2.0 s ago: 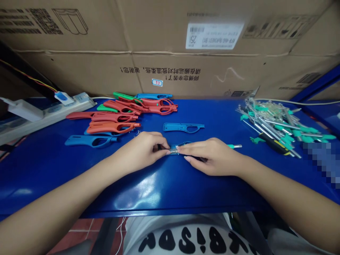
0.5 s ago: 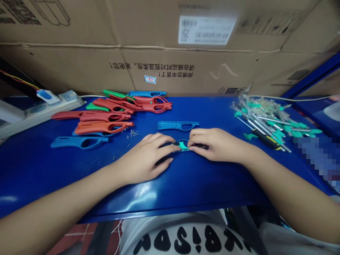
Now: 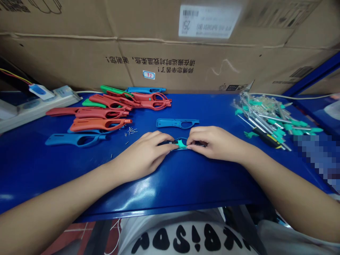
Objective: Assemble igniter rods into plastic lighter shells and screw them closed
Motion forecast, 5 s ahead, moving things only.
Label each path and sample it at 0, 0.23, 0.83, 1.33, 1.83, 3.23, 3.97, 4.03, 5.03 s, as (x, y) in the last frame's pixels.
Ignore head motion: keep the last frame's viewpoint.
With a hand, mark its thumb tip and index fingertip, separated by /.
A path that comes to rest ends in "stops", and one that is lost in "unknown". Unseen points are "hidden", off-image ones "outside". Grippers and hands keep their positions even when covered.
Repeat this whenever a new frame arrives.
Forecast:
metal igniter rod with green fittings: (183, 145) (184, 145) (183, 145) (183, 145) (183, 145) (183, 148) (184, 149) (183, 149) (201, 146)
right hand: (190, 146)/(189, 148) (190, 146)/(189, 149) (192, 148)/(188, 151) (189, 148)/(188, 150) (188, 147)/(187, 150) (191, 151)/(187, 154) (193, 151)/(187, 154) (192, 151)/(187, 154) (197, 131)/(190, 128)

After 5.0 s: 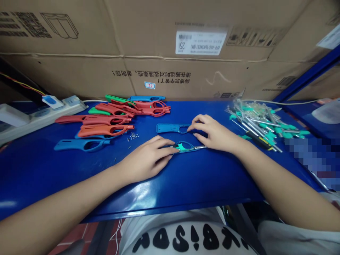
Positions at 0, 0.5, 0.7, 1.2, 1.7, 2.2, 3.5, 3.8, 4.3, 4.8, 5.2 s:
blue lighter shell cover half: (176, 128) (177, 129) (176, 134) (174, 145) (175, 147) (175, 147) (175, 148) (175, 148) (175, 149) (174, 146) (174, 144)
metal igniter rod with green fittings: (198, 148) (200, 147) (200, 147) hidden hidden hidden hidden hidden hidden hidden (229, 138)
left hand: (169, 156)/(181, 152) (167, 148)/(177, 137) (164, 143)/(173, 132) (162, 153)/(171, 143) (163, 155)/(170, 147) (164, 154)/(170, 148) (165, 155)/(170, 149) (165, 155)/(170, 149) (165, 156)/(171, 149) (165, 153)/(170, 146) (167, 151)/(169, 145)
right hand: (194, 135)/(187, 133) (191, 131)/(192, 130) (187, 127)/(188, 128) (183, 149)/(179, 140) (184, 153)/(181, 144) (184, 153)/(181, 144) (184, 154)/(181, 144) (184, 154)/(181, 144) (184, 154)/(180, 144) (185, 150)/(181, 146) (184, 147)/(183, 145)

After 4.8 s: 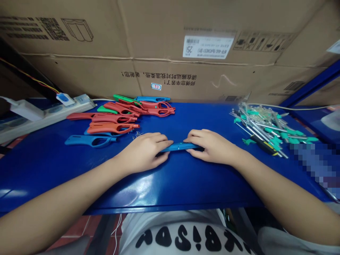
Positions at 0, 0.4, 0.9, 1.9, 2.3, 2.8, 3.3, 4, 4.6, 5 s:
blue lighter shell cover half: (178, 146) (178, 144) (176, 146) (175, 144) (175, 148) (166, 134) (170, 146) (173, 146) (178, 144) (179, 145)
blue lighter shell base half: (178, 149) (178, 147) (176, 148) (175, 147) (175, 150) (166, 137) (170, 148) (173, 149) (178, 147) hidden
metal igniter rod with green fittings: hidden (233, 141) (234, 142) (231, 135) (230, 139) (194, 126) (225, 135) (193, 145) (205, 140) (210, 139)
left hand: (169, 152)/(174, 146) (171, 150)/(173, 145) (172, 151)/(175, 139) (172, 152)/(170, 145) (174, 153)/(177, 147) (164, 140)/(166, 137) (172, 152)/(161, 159) (171, 152)/(173, 146) (171, 151)/(173, 140) (167, 152)/(170, 146)
right hand: (189, 151)/(184, 146) (187, 148)/(187, 145) (190, 139)/(195, 145) (191, 144)/(189, 144) (187, 149)/(187, 146) (207, 126)/(203, 122) (189, 147)/(186, 146) (189, 148)/(188, 147) (201, 146)/(206, 141) (268, 150)/(272, 148)

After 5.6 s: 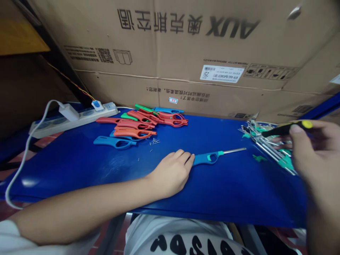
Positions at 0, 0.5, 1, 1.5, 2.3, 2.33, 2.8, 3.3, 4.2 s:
metal igniter rod with green fittings: (227, 152) (228, 153) (239, 154) (227, 153) hidden hidden hidden hidden hidden
black and yellow screwdriver: (279, 130) (153, 149) (174, 134) (223, 128) (219, 132) stops
small metal screw: hidden (137, 162) (152, 151) (198, 146) (194, 157) (194, 157) (193, 152) (193, 155) (193, 156)
left hand: (189, 169)/(195, 157) (186, 173)/(198, 161) (188, 166)/(199, 158) (193, 158)/(196, 143) (193, 156)/(191, 158) (193, 156)/(191, 158) (191, 155)/(196, 154) (192, 158)/(195, 148) (191, 159)/(195, 149)
right hand: (288, 128)/(295, 129) (158, 145)/(161, 142) (185, 125)/(189, 122) (224, 115)/(226, 120) (219, 119)/(218, 126) (219, 119)/(219, 127) (229, 110)/(221, 126) (218, 123)/(222, 123) (215, 121)/(218, 125)

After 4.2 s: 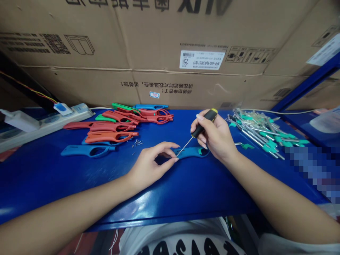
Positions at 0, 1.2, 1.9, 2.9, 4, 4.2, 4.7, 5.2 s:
black and yellow screwdriver: (197, 131) (192, 132) (190, 134) (186, 133) (183, 137) (185, 135) (183, 137) (183, 136)
left hand: (177, 159)/(180, 147) (177, 161)/(181, 146) (178, 162)/(182, 151) (179, 163)/(180, 155) (180, 164)/(182, 158) stops
right hand: (196, 115)/(200, 119) (187, 131)/(189, 114) (185, 135)/(185, 118) (184, 141)/(183, 112) (185, 138)/(173, 116) (181, 138)/(176, 117) (184, 137)/(176, 114) (186, 133)/(177, 112)

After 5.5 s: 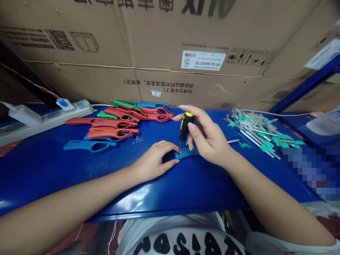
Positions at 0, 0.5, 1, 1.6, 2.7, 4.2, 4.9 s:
right hand: (188, 129)/(180, 110) (185, 131)/(183, 114) (191, 127)/(179, 114) (189, 131)/(180, 114) (191, 128)/(180, 114) (192, 129)/(178, 119) (189, 131)/(179, 114)

